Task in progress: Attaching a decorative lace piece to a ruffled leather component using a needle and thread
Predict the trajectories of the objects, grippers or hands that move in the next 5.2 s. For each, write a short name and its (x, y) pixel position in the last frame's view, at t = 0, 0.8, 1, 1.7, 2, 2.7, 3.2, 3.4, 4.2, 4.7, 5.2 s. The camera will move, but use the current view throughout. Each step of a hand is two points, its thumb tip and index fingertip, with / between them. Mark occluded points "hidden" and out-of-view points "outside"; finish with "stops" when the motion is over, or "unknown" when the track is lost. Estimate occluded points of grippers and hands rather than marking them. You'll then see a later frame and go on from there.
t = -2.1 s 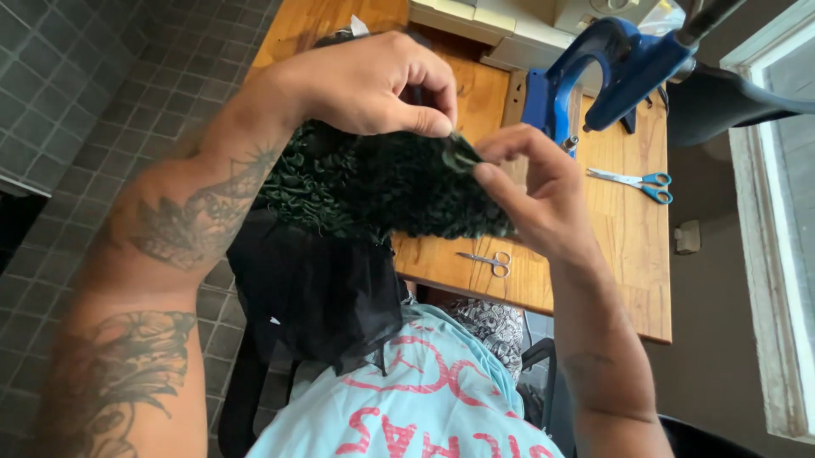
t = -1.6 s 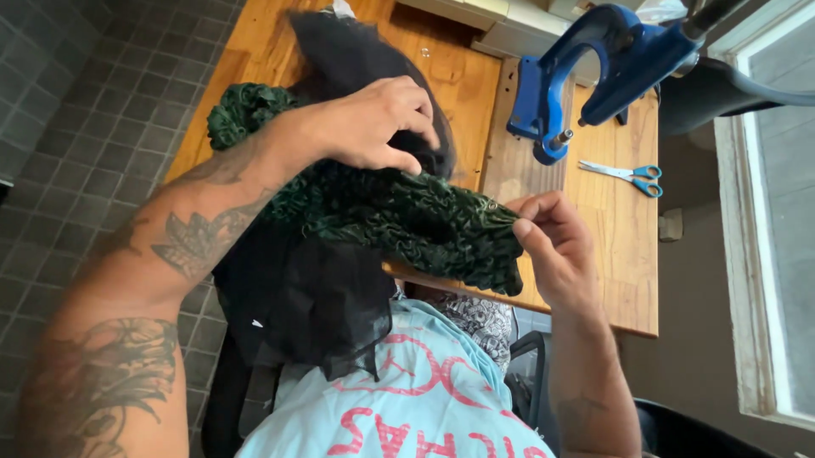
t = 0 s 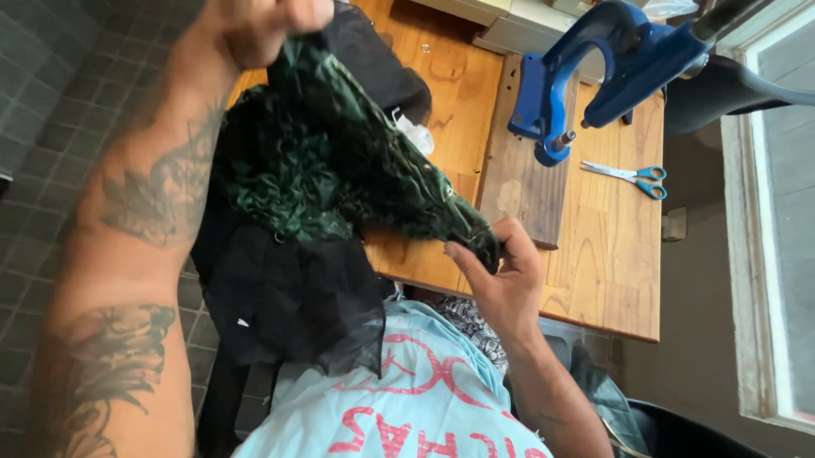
green ruffled garment with white lace and black tulle: (331, 165) (346, 157) (352, 157) (337, 167) (334, 173) (333, 174) (330, 178) (323, 180) (315, 170) (329, 170) (341, 173)
left hand: (313, 12)/(300, 30) (500, 203)/(488, 208) (502, 183)/(487, 184) (455, 247)/(450, 235) (434, 245)/(434, 247) (446, 251)/(453, 248) (450, 249)/(448, 241) (449, 243)/(446, 238) (444, 223)/(433, 232) (446, 245)/(437, 238) (445, 253)/(464, 256)
right hand: (450, 245)/(484, 258) (504, 233)/(516, 236) (506, 240)/(522, 235) (501, 259)/(496, 262) (474, 266)/(482, 265) (474, 266)/(467, 251) (454, 253)/(455, 239) (468, 239)/(461, 244) (485, 236)/(472, 239) (474, 256)/(477, 241) (491, 271)/(473, 269)

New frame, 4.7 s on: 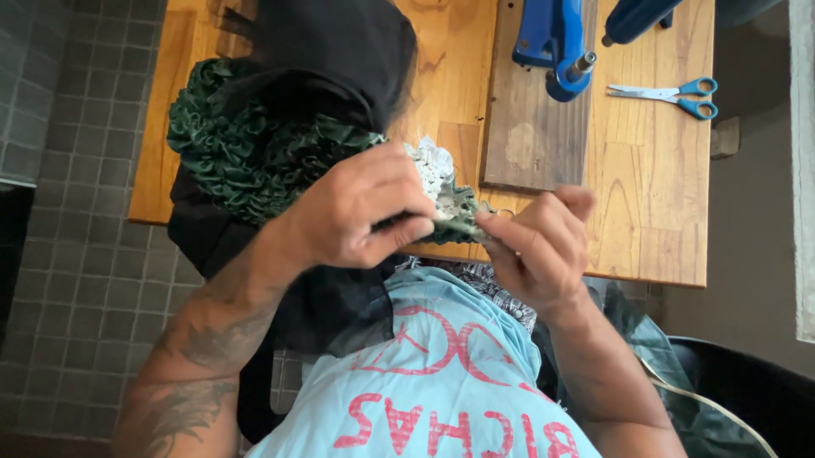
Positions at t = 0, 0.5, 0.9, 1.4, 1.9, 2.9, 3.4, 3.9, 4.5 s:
green ruffled garment with white lace and black tulle: (293, 159) (306, 161) (309, 162) (302, 162) (291, 153) (289, 160) (295, 160) (296, 157) (293, 151)
left hand: (441, 229)/(431, 221) (438, 242)/(463, 239) (443, 239)/(451, 235) (437, 237)/(437, 231) (432, 214)/(447, 150) (467, 217)/(472, 204) (468, 212)/(474, 197) (455, 224)/(461, 230) (426, 220)/(452, 217)
right hand: (477, 234)/(480, 216) (499, 249)/(478, 249) (495, 240)/(482, 229) (494, 247)/(488, 234) (486, 213)/(490, 217) (478, 216)/(484, 215) (477, 216)/(483, 208) (471, 252)/(488, 211) (472, 213)/(468, 205)

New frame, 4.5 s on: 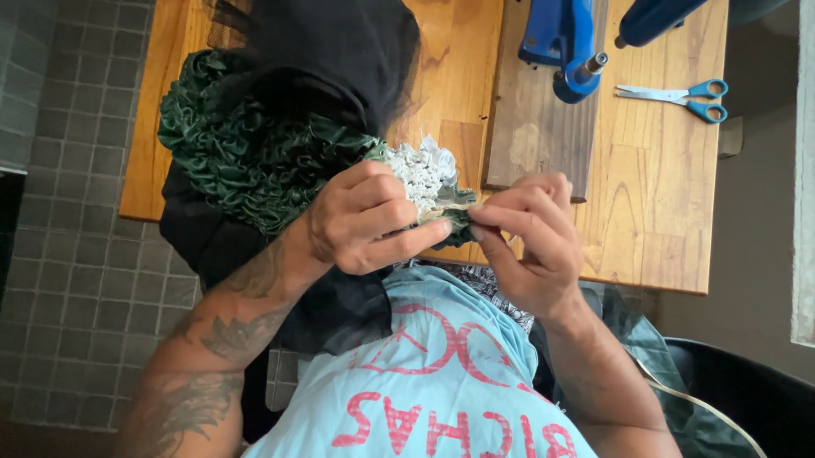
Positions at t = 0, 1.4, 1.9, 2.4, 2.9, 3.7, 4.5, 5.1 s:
green ruffled garment with white lace and black tulle: (287, 153) (281, 157) (283, 157) (281, 158) (278, 159) (278, 158) (266, 166) (267, 178)
left hand: (427, 230)/(454, 224) (441, 264)/(426, 256) (433, 252)/(410, 241) (424, 237)/(404, 236) (421, 226)/(398, 233) (419, 214)/(400, 227) (434, 234)/(432, 199) (452, 249)/(450, 234)
right hand: (473, 219)/(470, 211) (451, 272)/(451, 261) (448, 247)/(467, 253) (441, 230)/(470, 229) (434, 229)/(434, 224) (432, 220)/(441, 216) (468, 239)/(483, 237) (468, 243)/(481, 255)

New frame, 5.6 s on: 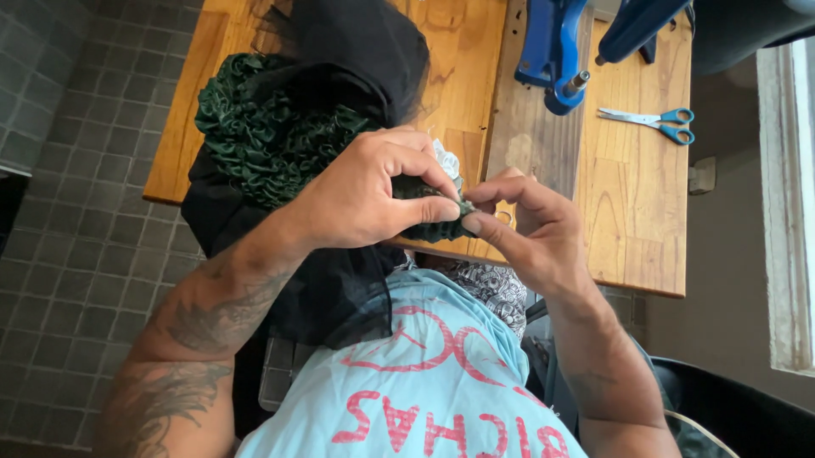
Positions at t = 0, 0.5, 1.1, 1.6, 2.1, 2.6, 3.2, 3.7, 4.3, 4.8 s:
left hand: (459, 212)/(454, 204) (458, 217)/(453, 205) (461, 197)/(456, 190) (460, 181)/(446, 177) (457, 184)/(446, 180) (462, 179)/(463, 168) (451, 205)/(462, 208) (433, 197)/(459, 195) (439, 202)/(455, 198) (452, 190)/(462, 193)
right hand: (467, 222)/(472, 199) (478, 214)/(477, 217) (481, 192)/(473, 198) (475, 203)/(488, 185) (466, 199)/(471, 183) (487, 191)/(489, 183) (469, 216)/(479, 195) (494, 196)/(490, 200) (496, 192)/(493, 209) (479, 191)/(479, 175)

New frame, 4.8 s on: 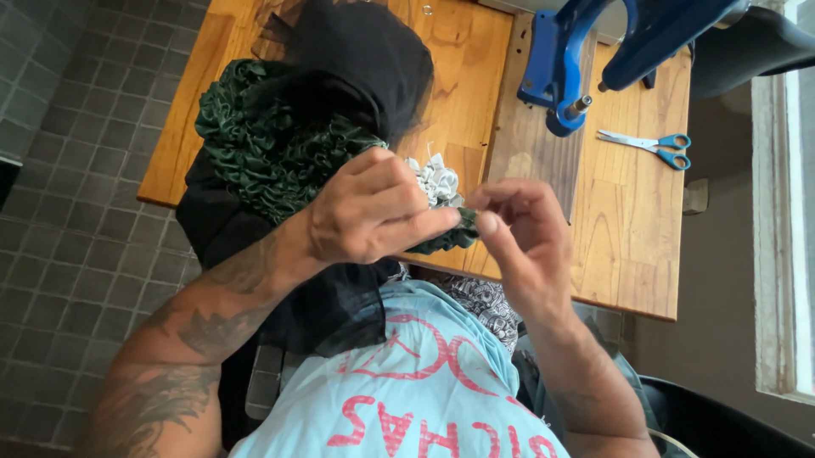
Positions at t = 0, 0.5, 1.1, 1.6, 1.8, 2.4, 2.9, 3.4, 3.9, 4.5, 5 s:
green ruffled garment with white lace and black tulle: (303, 153) (304, 150) (304, 139) (305, 138) (304, 137) (307, 140) (307, 143) (306, 141) (306, 142) (311, 135) (310, 145)
left hand: (453, 213)/(463, 216) (462, 215)/(457, 206) (459, 206)/(462, 196) (453, 189)/(453, 176) (457, 193)/(454, 178) (454, 192)/(448, 177) (451, 192)/(442, 179) (449, 199)/(444, 193) (449, 205)/(445, 206) (468, 198)/(452, 192) (457, 165)/(446, 186)
right hand: (479, 213)/(480, 197) (458, 230)/(466, 199) (479, 201)/(478, 198) (467, 206)/(475, 198) (499, 190)/(515, 158) (481, 205)/(483, 187) (477, 197)/(481, 189) (460, 214)/(468, 194) (472, 215)/(472, 206) (480, 207)/(480, 202) (488, 197)/(480, 199)

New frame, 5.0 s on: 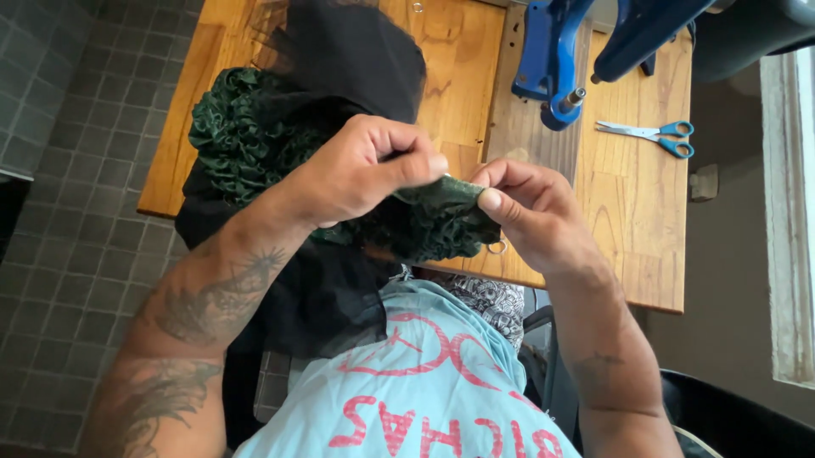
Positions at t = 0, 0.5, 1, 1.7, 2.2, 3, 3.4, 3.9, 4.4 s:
left hand: (443, 166)/(433, 188) (460, 205)/(465, 191) (443, 207)/(445, 199) (438, 204)/(440, 195) (429, 216)/(445, 214) (436, 209)/(439, 218) (434, 201)/(437, 212) (418, 201)/(440, 205) (420, 203)/(446, 206)
right hand: (478, 196)/(471, 198) (472, 197)/(470, 200) (465, 204)/(463, 206) (454, 221)/(454, 214) (473, 228)/(469, 218) (456, 221)/(457, 207) (446, 214)/(448, 208) (452, 211)/(445, 206) (438, 218)/(452, 192)

